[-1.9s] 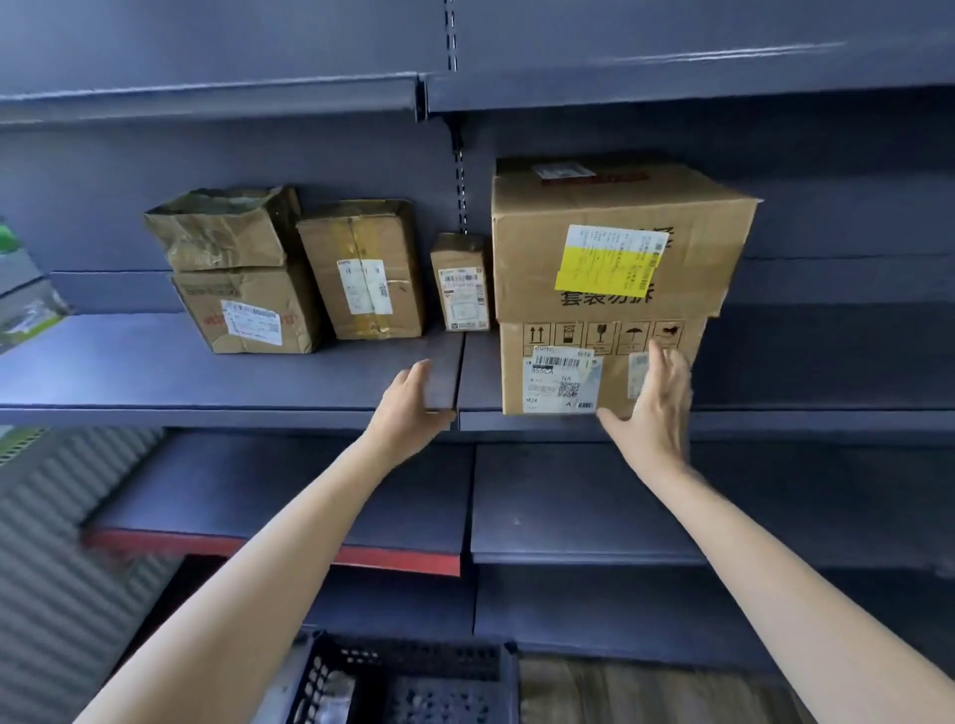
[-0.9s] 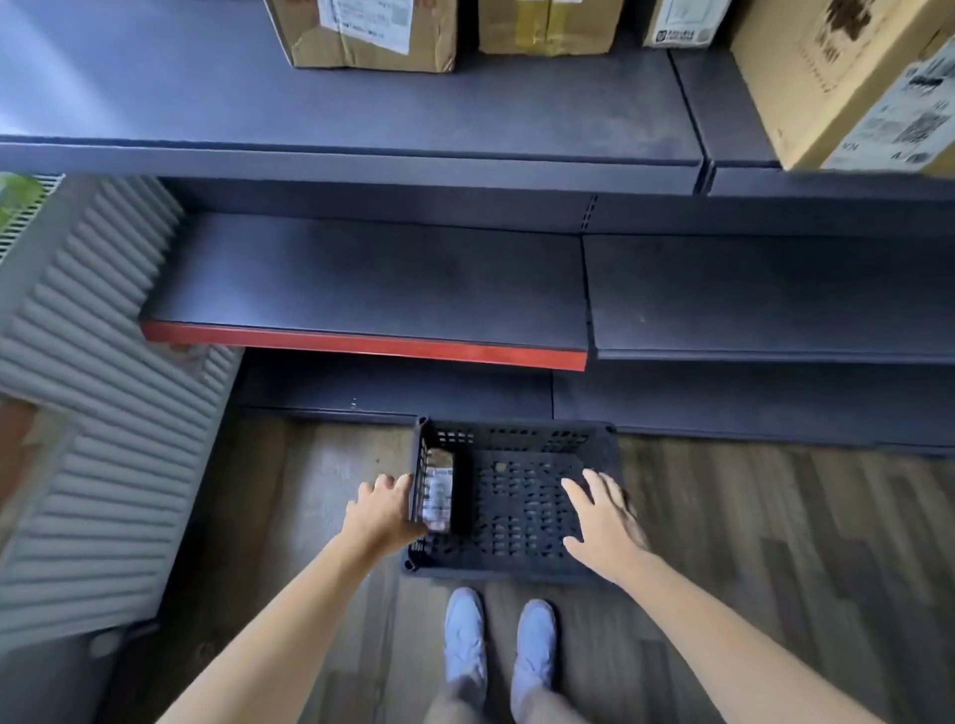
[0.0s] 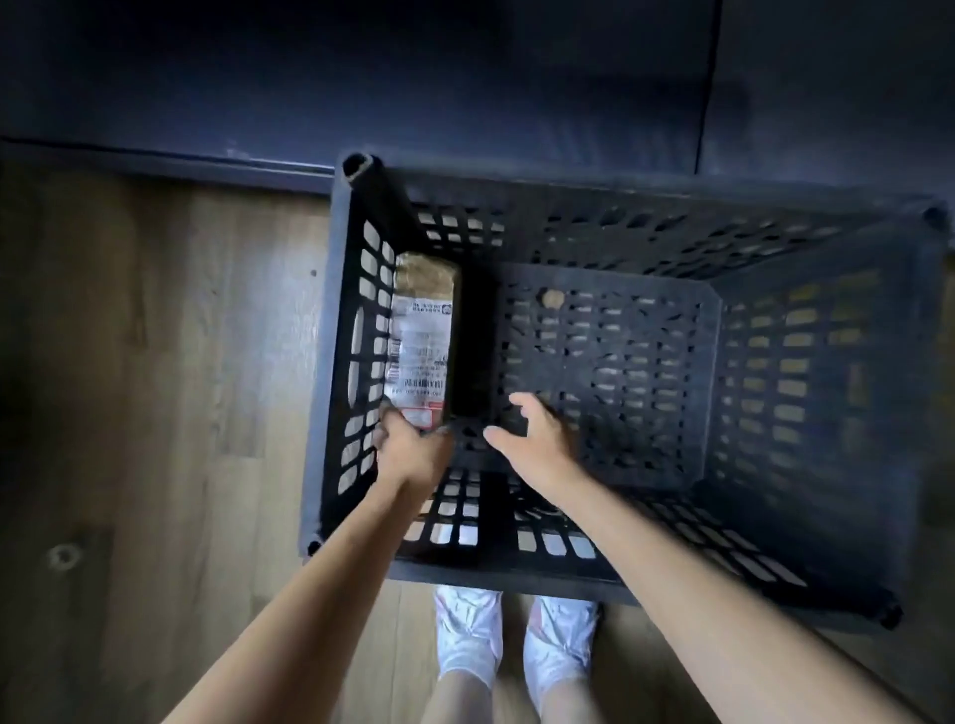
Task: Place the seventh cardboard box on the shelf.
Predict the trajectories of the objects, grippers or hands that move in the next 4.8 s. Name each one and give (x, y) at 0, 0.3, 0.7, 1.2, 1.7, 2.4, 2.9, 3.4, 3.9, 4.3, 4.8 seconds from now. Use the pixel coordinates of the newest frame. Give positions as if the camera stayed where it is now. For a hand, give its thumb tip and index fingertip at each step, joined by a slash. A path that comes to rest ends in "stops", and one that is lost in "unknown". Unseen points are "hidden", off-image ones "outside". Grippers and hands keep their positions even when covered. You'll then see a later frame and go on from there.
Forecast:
narrow taped cardboard box with white label: (422, 342) (449, 338) (444, 342) (522, 356) hidden hidden hidden hidden hidden hidden hidden
left hand: (449, 418)/(392, 398) (449, 413)/(418, 404) (427, 396)/(427, 373) (480, 456)/(498, 421) unknown
right hand: (487, 425)/(508, 394) (452, 406)/(466, 380) (461, 404)/(466, 380) (554, 491)/(535, 438) unknown

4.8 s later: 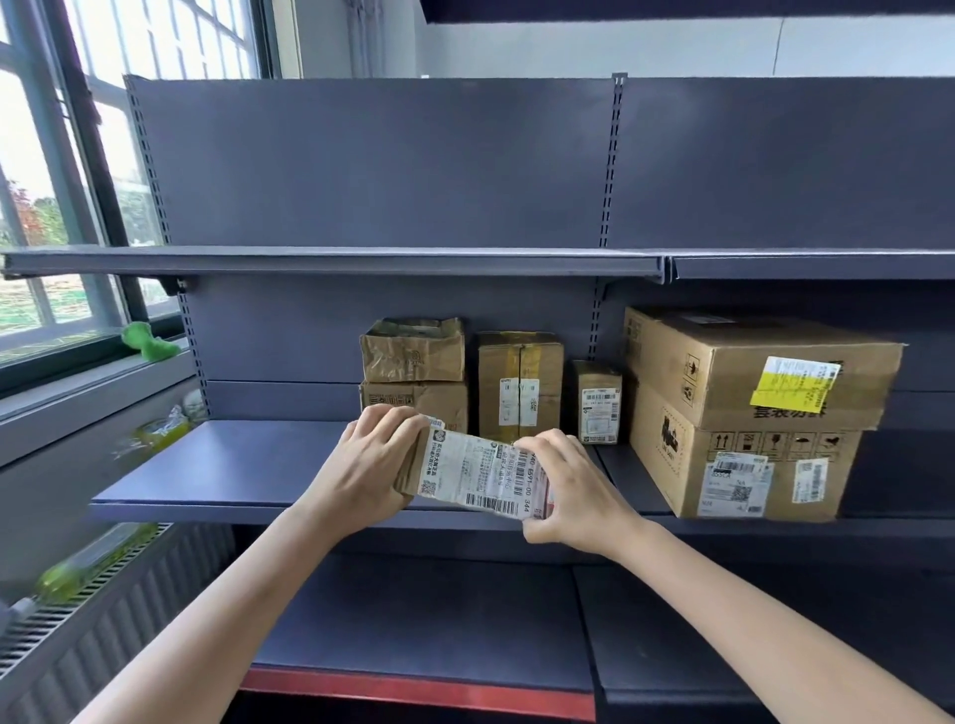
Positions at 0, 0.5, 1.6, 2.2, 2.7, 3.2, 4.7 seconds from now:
narrow taped cardboard box with white label: (472, 470) (461, 437) (495, 514) (481, 547) (474, 562) (506, 507) (525, 473)
left hand: (406, 490)/(423, 426) (399, 486)/(387, 422) (485, 527)/(477, 511) (482, 559)/(459, 498) (473, 576)/(453, 511) (500, 520)/(498, 450) (496, 472)/(540, 447)
right hand: (521, 519)/(513, 440) (518, 491)/(564, 409) (511, 532)/(526, 466) (491, 568)/(499, 501) (489, 583)/(493, 514) (499, 532)/(529, 489) (568, 490)/(580, 461)

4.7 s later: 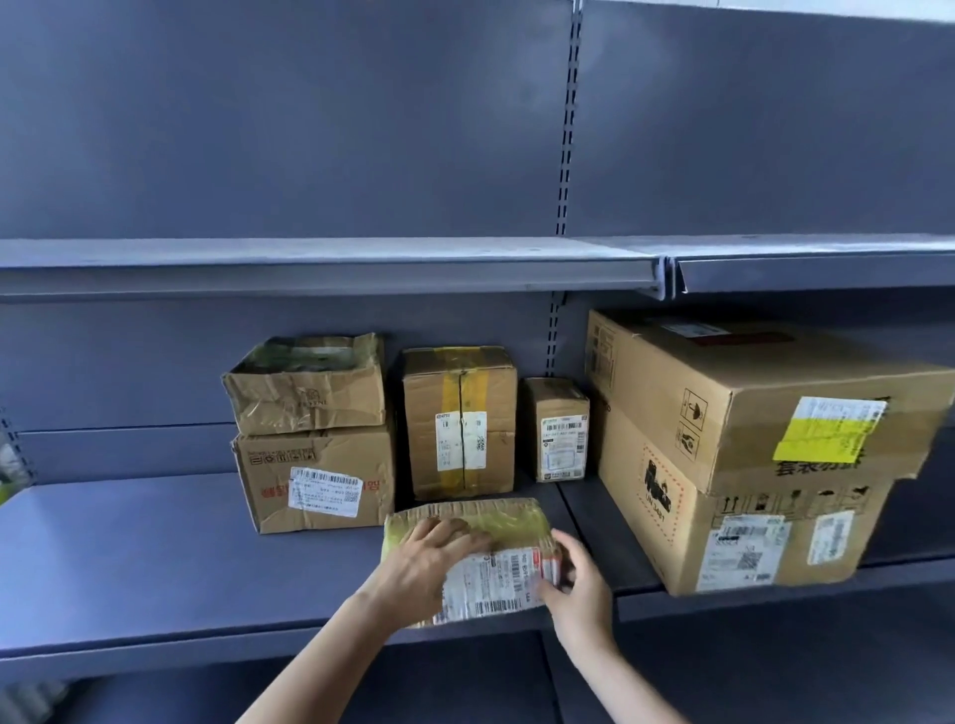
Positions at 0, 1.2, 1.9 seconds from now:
narrow taped cardboard box with white label: (472, 561) (472, 527) (469, 512)
left hand: (431, 565)/(491, 522) (416, 556)/(402, 523) (414, 540)/(401, 510)
right hand: (532, 581)/(545, 534) (542, 534)/(541, 510) (533, 521)/(531, 498)

